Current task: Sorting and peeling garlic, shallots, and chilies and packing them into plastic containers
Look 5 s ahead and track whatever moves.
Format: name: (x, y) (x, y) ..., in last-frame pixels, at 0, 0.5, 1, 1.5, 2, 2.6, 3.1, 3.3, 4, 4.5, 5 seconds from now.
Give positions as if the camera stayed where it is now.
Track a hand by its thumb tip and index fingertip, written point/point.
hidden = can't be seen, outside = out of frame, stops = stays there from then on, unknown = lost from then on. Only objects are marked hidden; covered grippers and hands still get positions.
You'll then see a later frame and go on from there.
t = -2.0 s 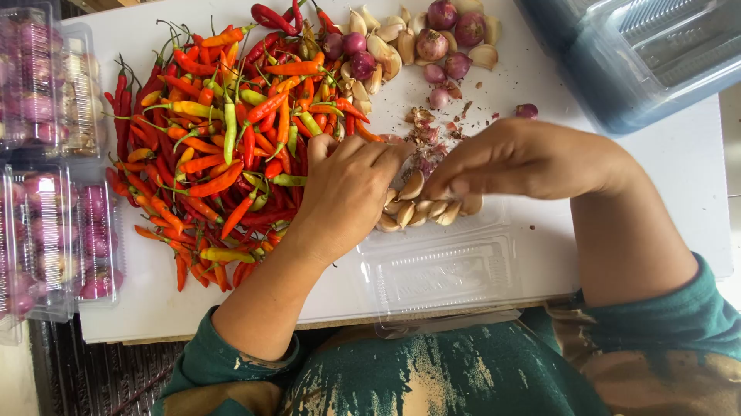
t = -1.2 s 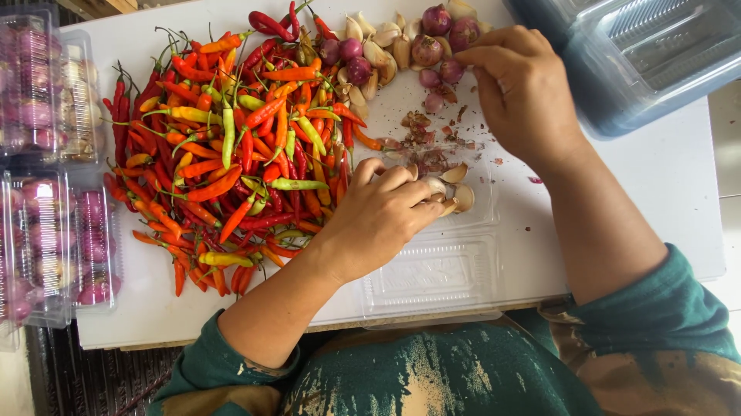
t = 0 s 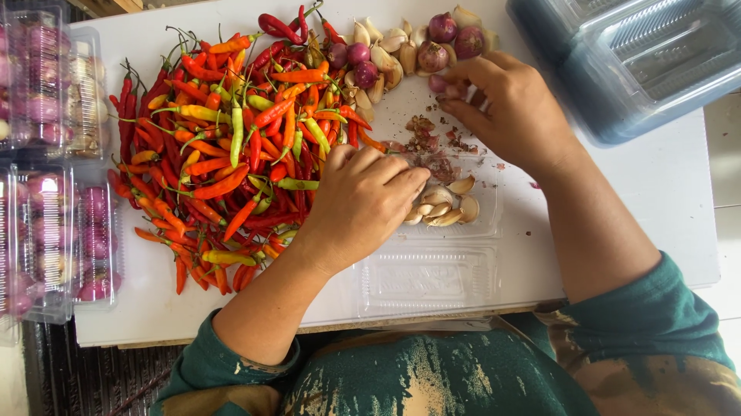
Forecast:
small pale pink shallot: hidden (404, 131) (386, 103) stops
round pink-purple shallot: (456, 91) (487, 121) (417, 130) (400, 127) (384, 124) stops
pile of shallot peel scraps: (435, 146) (435, 146) (435, 146) (436, 152) (430, 160) (441, 165) (474, 169) (478, 175) (487, 162) (487, 162) (488, 169)
left hand: (410, 187)/(422, 176) (409, 181)/(408, 163) (436, 192)/(404, 156) (442, 178)/(392, 122) (388, 176)/(387, 158) (381, 185)/(384, 169) (378, 183)/(380, 168) (378, 183)/(380, 169) (374, 176)/(378, 172) (383, 186)/(391, 176) (383, 189)/(393, 169)
right hand: (444, 101)/(447, 77) (476, 144)/(468, 126) (434, 131)/(435, 117) (455, 127)/(416, 119) (422, 149)/(414, 144) (431, 143)/(443, 139) (442, 120)/(450, 143) (412, 127)/(402, 153) (465, 96)/(478, 117) (452, 124)/(441, 122) (457, 109)/(429, 140)

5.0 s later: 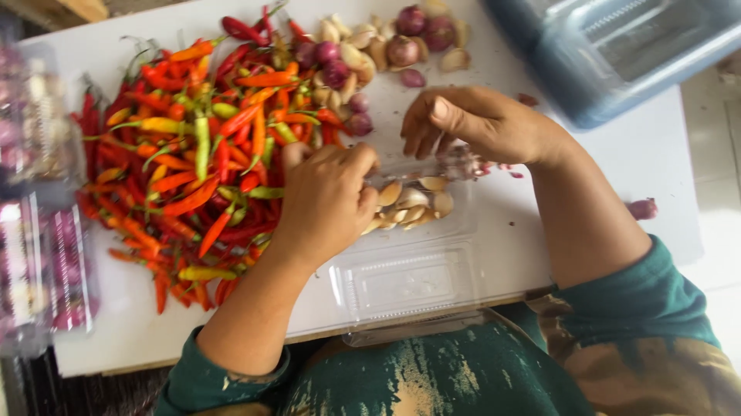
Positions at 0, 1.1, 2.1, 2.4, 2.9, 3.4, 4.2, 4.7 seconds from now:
clear clamshell container for garlic: (404, 235) (402, 242) (397, 252) (393, 251) (402, 240) (403, 249) (411, 252) (412, 250)
pile of shallot peel scraps: (467, 163) (476, 156) (510, 140) (467, 184) (480, 177) (481, 176) (549, 178) (593, 178)
left hand: (363, 190)/(371, 170) (368, 191)/(377, 174) (346, 215)/(359, 203) (346, 203)/(359, 184) (361, 190)/(378, 163) (361, 193)/(377, 172) (382, 186)/(396, 178) (392, 185)/(407, 172)
right hand: (429, 104)/(405, 138) (513, 156)/(525, 170) (388, 189)/(391, 179) (449, 167)/(453, 170) (488, 136)/(475, 134) (505, 156)/(487, 133) (544, 187)/(532, 178) (489, 210)/(482, 199)

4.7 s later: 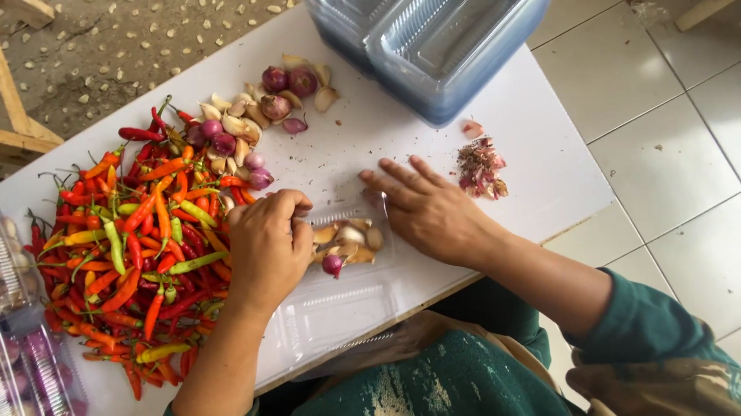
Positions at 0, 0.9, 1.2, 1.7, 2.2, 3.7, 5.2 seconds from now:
clear clamshell container for garlic: (337, 274) (354, 260) (351, 262) (348, 253) (343, 247) stops
small purple shallot: (332, 265) (332, 265) (353, 237) (267, 154) (247, 158) stops
left hand: (299, 222)/(307, 207) (315, 224)/(318, 212) (310, 240)/(305, 230) (322, 257)/(296, 229) (327, 272)/(295, 241) (237, 165)/(226, 134) (250, 173)/(262, 153)
right hand: (393, 217)/(387, 209) (414, 206)/(406, 199) (347, 259)/(349, 237) (283, 165)/(269, 143) (367, 162)/(365, 166) (245, 138)/(223, 120) (320, 174)/(314, 164)

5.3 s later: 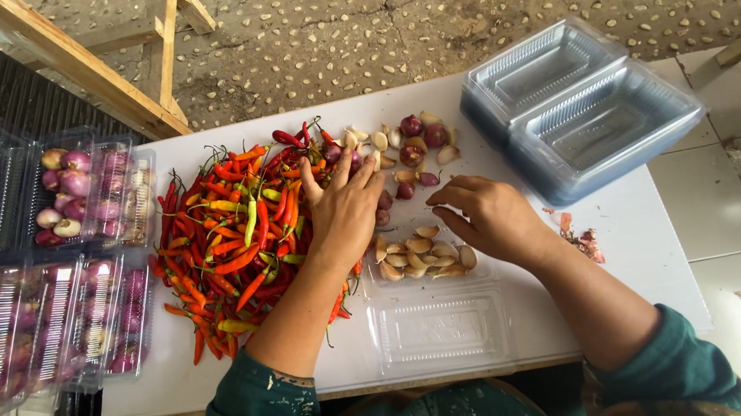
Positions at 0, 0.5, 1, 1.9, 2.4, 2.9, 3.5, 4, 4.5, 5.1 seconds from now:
left hand: (372, 190)/(382, 175) (437, 234)/(437, 216) (428, 239)/(436, 233) (428, 237)/(413, 194) (437, 240)/(412, 186) (435, 239)/(404, 196) (441, 242)/(402, 181) (438, 238)/(406, 197) (442, 240)/(404, 186) (437, 234)/(413, 198)
right hand: (436, 213)/(433, 203) (438, 234)/(430, 212) (456, 251)/(459, 237) (413, 249)/(412, 182) (417, 239)/(426, 202) (418, 242)/(413, 168) (428, 232)/(409, 187) (432, 231)/(413, 181) (434, 231)/(419, 191) (434, 225)/(424, 196)

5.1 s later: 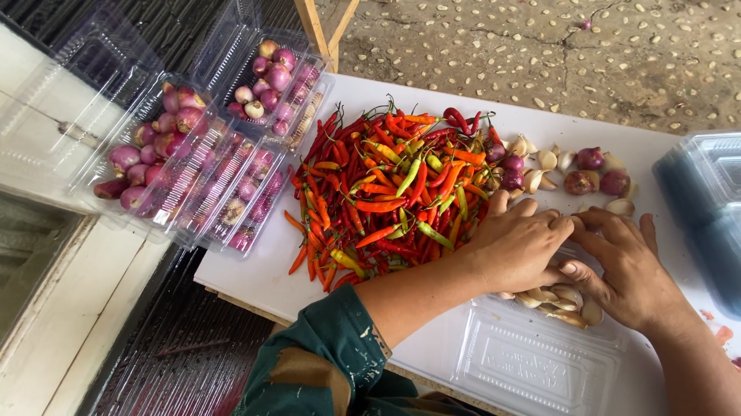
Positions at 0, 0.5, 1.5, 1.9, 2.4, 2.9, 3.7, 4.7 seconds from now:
clear clamshell container for garlic: (542, 322) (542, 322) (535, 316) (544, 308) (548, 310) (540, 312) stops
teardrop-shaped pink shallot: hidden hidden (611, 227) (611, 227) hidden hidden (584, 237) (596, 239)
left hand: (576, 277)/(562, 231) (570, 275)/(556, 236) (551, 263)/(547, 246) (544, 253)/(561, 226) (555, 238)/(561, 218) (548, 249)/(546, 239) (553, 252)/(554, 239) (548, 253)/(560, 235)
right hand: (568, 267)/(564, 236) (573, 265)/(576, 244) (601, 266)/(613, 254) (596, 268)/(609, 266) (595, 244)/(597, 231) (562, 256)/(573, 220) (589, 231)/(587, 234) (613, 250)/(609, 244)

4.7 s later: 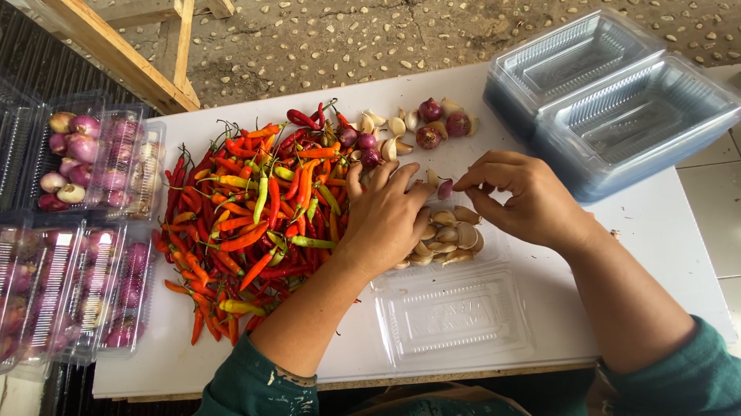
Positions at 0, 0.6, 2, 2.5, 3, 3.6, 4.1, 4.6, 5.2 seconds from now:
clear clamshell container for garlic: (441, 272) (441, 270) (439, 268) (437, 269) (443, 252) (446, 255) (458, 257) (427, 226) (269, 148)
left hand: (424, 213)/(429, 192) (415, 209)/(415, 198) (516, 408)/(546, 359) (490, 371)/(538, 368) (445, 275)/(463, 239) (443, 234)/(435, 213) (454, 252)/(430, 210) (339, 196)/(352, 149) (10, 130)/outside
right hand: (465, 191)/(460, 188) (446, 198)/(441, 193) (447, 221)/(439, 195) (450, 215)/(437, 195) (468, 184)/(455, 212) (459, 217)/(473, 225) (474, 206)/(476, 220) (453, 183)/(445, 192) (291, 125)/(292, 136)

